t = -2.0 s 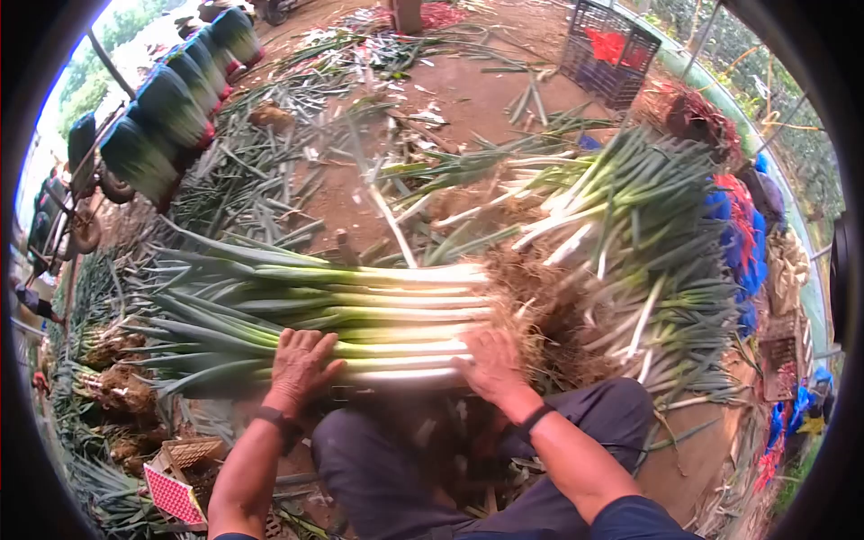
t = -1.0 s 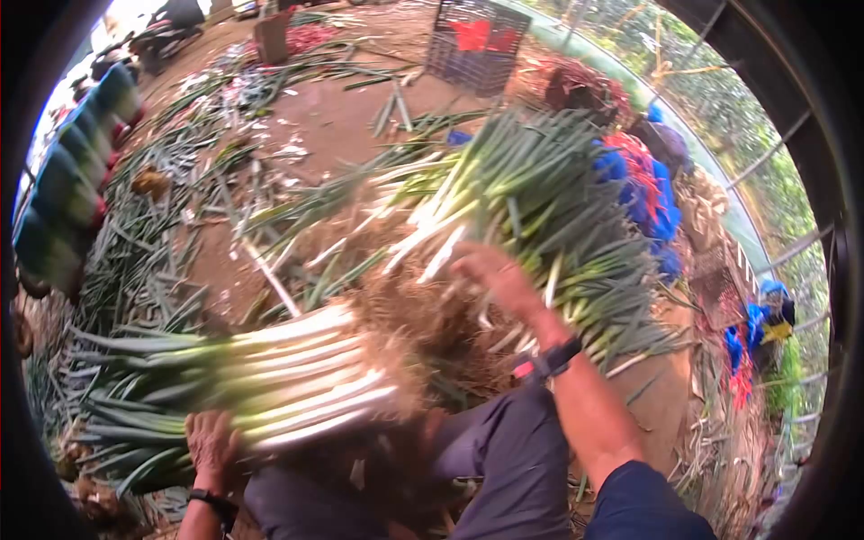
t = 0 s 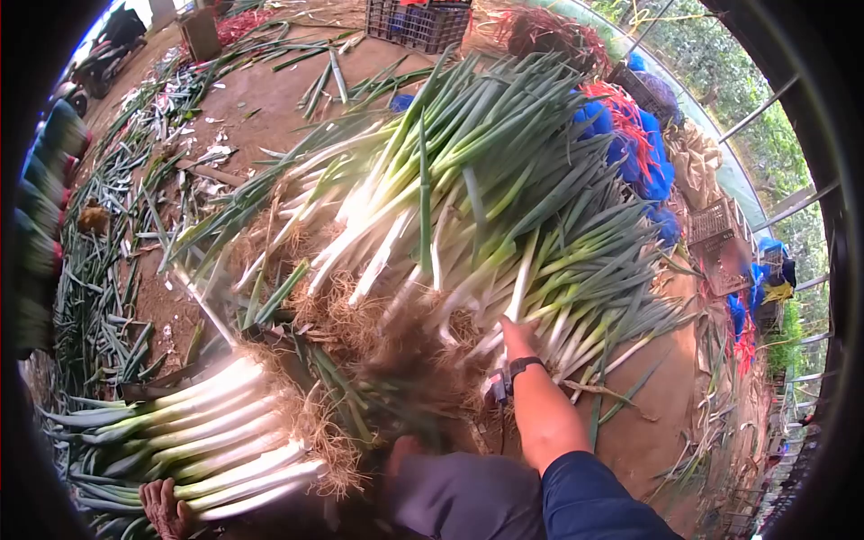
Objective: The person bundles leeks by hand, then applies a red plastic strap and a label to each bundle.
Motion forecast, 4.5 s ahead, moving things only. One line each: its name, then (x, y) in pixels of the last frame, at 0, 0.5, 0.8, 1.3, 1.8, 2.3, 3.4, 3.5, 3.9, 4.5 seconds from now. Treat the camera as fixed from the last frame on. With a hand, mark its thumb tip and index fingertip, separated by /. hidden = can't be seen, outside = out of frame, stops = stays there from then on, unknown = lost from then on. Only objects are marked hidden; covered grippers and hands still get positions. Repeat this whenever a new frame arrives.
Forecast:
small bunch of leeks: (527, 259) (548, 252) (563, 270) (652, 376) (739, 408) hidden (156, 476) (159, 482) (162, 472) (158, 471)
left hand: (182, 500)/(166, 483) (188, 504)/(170, 485) (187, 504)/(169, 484) (182, 496)/(166, 477) (181, 505)/(166, 492) (184, 500)/(168, 486) (182, 499)/(172, 489) (185, 501)/(177, 494) (185, 499)/(180, 495) (185, 503)/(168, 484)
right hand: (499, 318)/(538, 321) (538, 334)/(543, 336) (562, 375)/(559, 373) (655, 476)/(634, 462) unknown

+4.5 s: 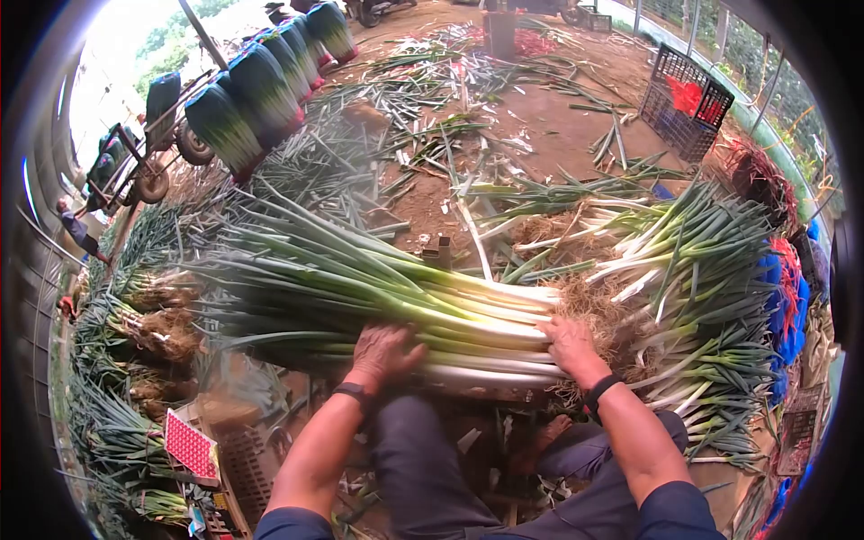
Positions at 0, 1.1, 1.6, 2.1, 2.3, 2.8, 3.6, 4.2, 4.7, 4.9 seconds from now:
left hand: (424, 348)/(413, 327) (442, 317)/(425, 301) (436, 330)/(424, 320) (419, 328)/(415, 327) (428, 326)/(424, 324) (426, 332)/(426, 321) (426, 331)/(421, 316) (432, 331)/(422, 314) stops
right hand: (553, 347)/(538, 327) (513, 350)/(519, 334) (510, 351)/(517, 331) (435, 334)/(432, 317) (514, 351)/(515, 335) (523, 353)/(527, 336) (733, 301)/(727, 301) (615, 262)/(614, 250) (634, 294)/(649, 267) (649, 298)/(667, 276)

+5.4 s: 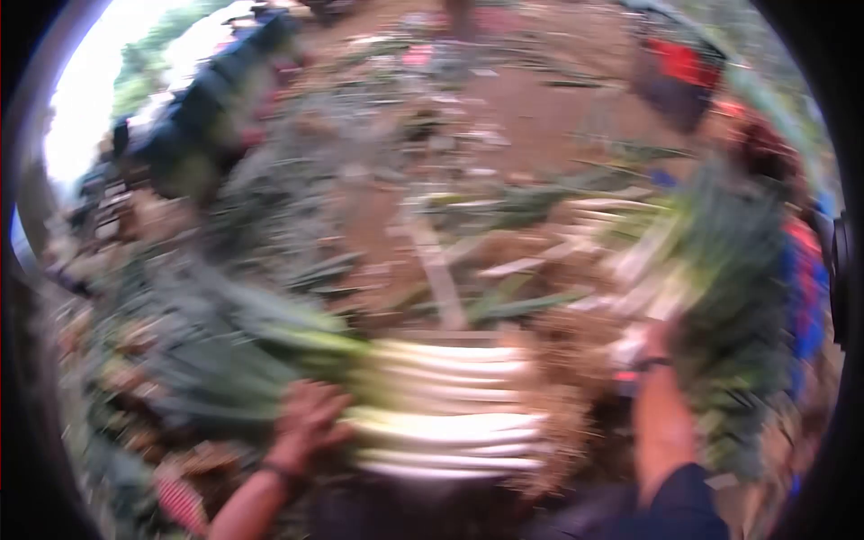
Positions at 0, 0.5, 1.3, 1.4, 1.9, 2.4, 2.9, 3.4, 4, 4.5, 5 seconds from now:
small bunch of leeks: (682, 281) (676, 286) (777, 261) (804, 220) (319, 411) (345, 399) (327, 392) (310, 401) (328, 414) hidden hidden
left hand: (349, 427)/(346, 400) (353, 421)/(342, 398) (348, 426)/(337, 407) (350, 424)/(337, 406) (354, 417)/(344, 398) (353, 422)/(347, 403) (360, 416)/(356, 393) (307, 433)/(297, 414) (357, 410)/(342, 397) (353, 425)/(345, 390) (366, 426)/(351, 394)
right hand: (647, 314)/(675, 301) (690, 307)/(678, 303) (772, 280)/(746, 242) (807, 243)/(769, 190) (439, 411)/(414, 386) (462, 412)/(450, 384) (457, 390)/(445, 377) (446, 416)/(448, 388) (435, 431)/(447, 403) (448, 452)/(471, 409) (579, 366)/(566, 359)

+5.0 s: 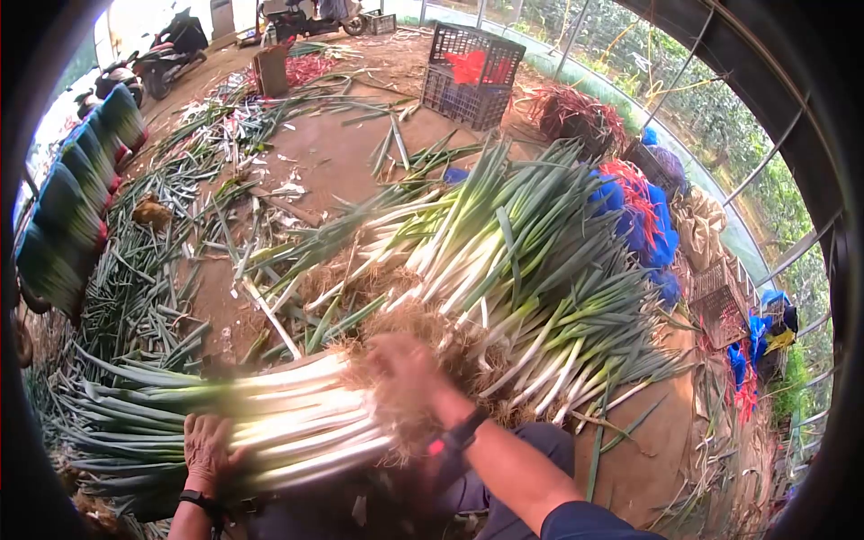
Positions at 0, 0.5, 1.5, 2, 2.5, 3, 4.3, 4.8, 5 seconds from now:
small bunch of leeks: hidden (497, 266) (534, 266) (131, 295) (196, 402) (212, 402) (210, 396) (205, 404) hidden
left hand: (249, 448)/(228, 426) (251, 448)/(226, 424) (248, 450)/(226, 424) (247, 445)/(227, 423) (248, 446)/(227, 426) (247, 445)/(226, 423) (248, 446)/(226, 422) (233, 437)/(223, 419) (252, 436)/(229, 409)
right hand: (375, 342)/(366, 341) (471, 305)/(473, 309) (527, 274)/(512, 280) (226, 421)/(207, 402) (302, 408)/(287, 384) (302, 423)/(294, 386) (316, 391)/(304, 376) (301, 408)/(302, 388) (306, 415)/(306, 396)

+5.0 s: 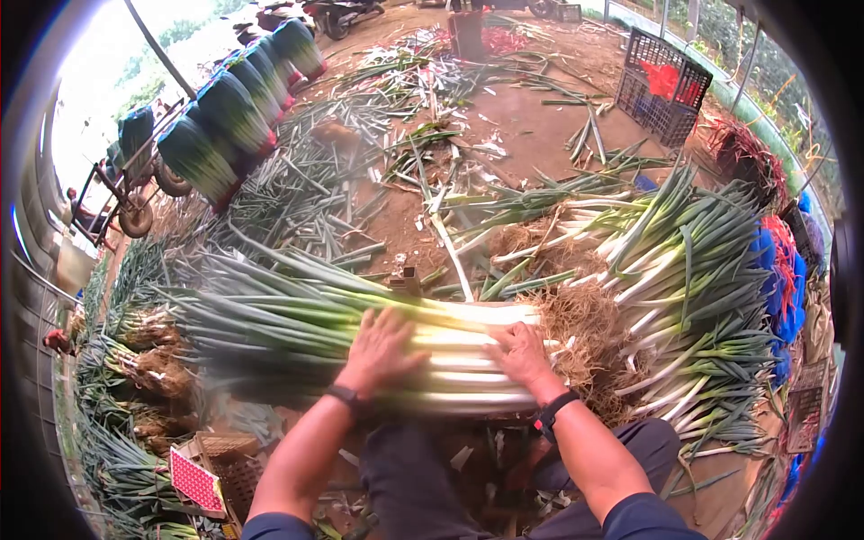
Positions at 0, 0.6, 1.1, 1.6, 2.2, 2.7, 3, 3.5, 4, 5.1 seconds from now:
small bunch of leeks: hidden hidden hidden hidden (657, 264) (651, 261) (668, 265) (737, 184) (380, 334) (393, 318)
left hand: (425, 354)/(409, 323) (432, 351)/(416, 313) (429, 353)/(418, 317) (428, 353)/(415, 316) (431, 351)/(416, 315) (430, 349)/(418, 314) (424, 350)/(416, 314) (427, 344)/(414, 311) (427, 343)/(416, 309) (427, 328)/(420, 324)
right hand: (486, 351)/(491, 334) (486, 345)/(487, 325) (489, 340)/(493, 316) (659, 320)/(655, 322) (618, 273)/(634, 282) (617, 283)/(626, 282) (638, 283)/(630, 280) (727, 179)/(713, 168) (476, 321)/(460, 312) (481, 334)/(484, 316)

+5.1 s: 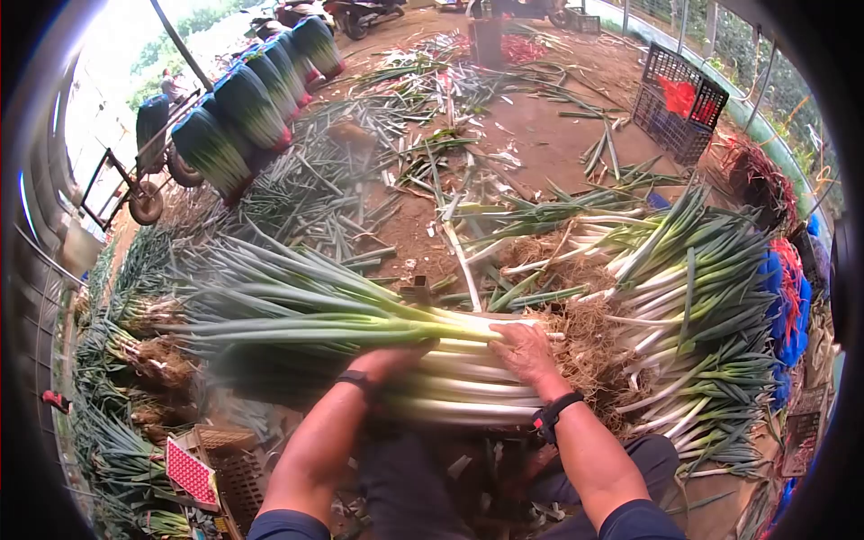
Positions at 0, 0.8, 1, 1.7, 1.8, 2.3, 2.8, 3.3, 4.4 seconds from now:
left hand: (435, 338)/(428, 333) (437, 336)/(433, 316) (414, 336)/(405, 315) (347, 289)/(333, 291) (318, 283)/(299, 287) (393, 313)/(386, 290) (433, 368)/(416, 317) stops
right hand: (489, 347)/(492, 328) (496, 346)/(495, 332) (499, 344)/(496, 331) (499, 349)/(497, 334) (499, 351)/(496, 338) (498, 349)/(497, 336) (500, 351)/(498, 336) (628, 297)/(618, 295) (718, 322)/(711, 325)

